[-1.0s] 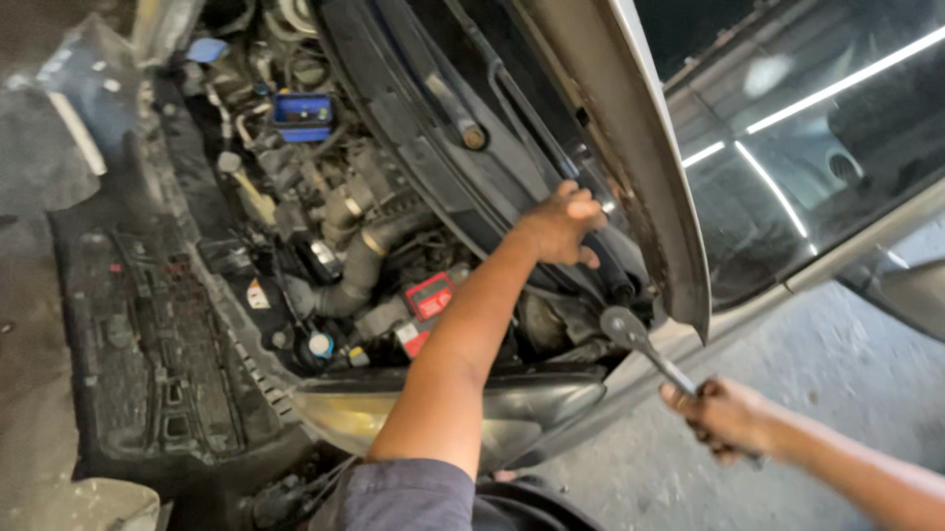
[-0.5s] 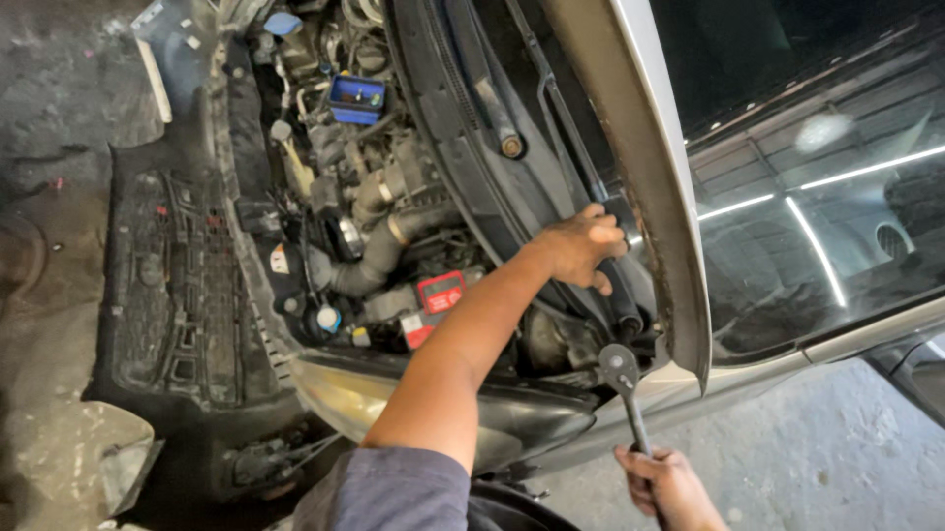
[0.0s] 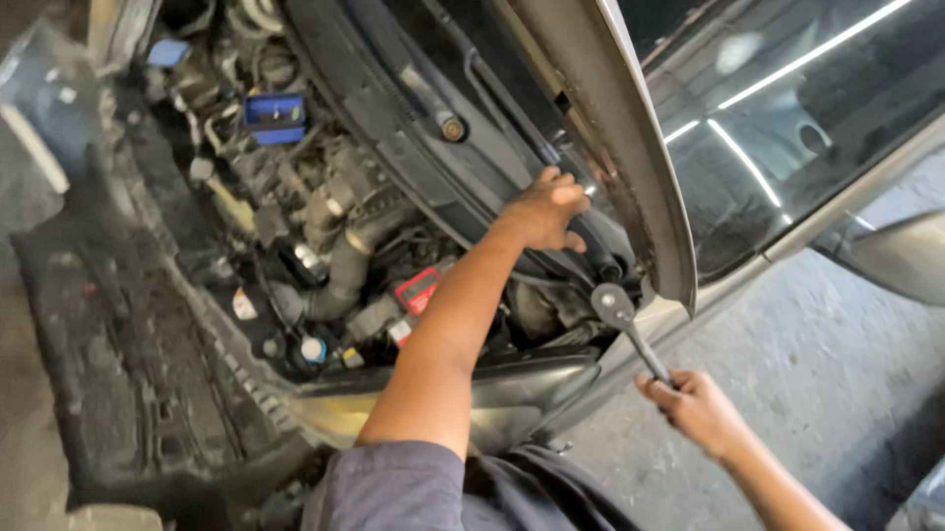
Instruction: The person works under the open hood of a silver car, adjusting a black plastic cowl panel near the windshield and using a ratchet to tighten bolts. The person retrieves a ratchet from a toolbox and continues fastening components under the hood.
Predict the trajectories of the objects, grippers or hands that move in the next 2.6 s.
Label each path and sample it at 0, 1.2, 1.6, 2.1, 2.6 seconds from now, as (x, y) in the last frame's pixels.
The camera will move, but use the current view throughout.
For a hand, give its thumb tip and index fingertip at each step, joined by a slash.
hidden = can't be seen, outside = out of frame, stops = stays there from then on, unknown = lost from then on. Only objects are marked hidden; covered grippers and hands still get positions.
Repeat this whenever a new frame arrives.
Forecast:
metal ratchet wrench with socket extension: (641, 347) outside (659, 433) (533, 364) (475, 258)
left hand: (576, 250)/(579, 210) (581, 252)/(585, 229) (573, 331)/(571, 291) (477, 324)/(474, 296) (390, 131)/(386, 112)
right hand: (642, 379)/(667, 410) outside (622, 467)/(630, 488) (519, 390)/(535, 407) (438, 197)/(451, 221)

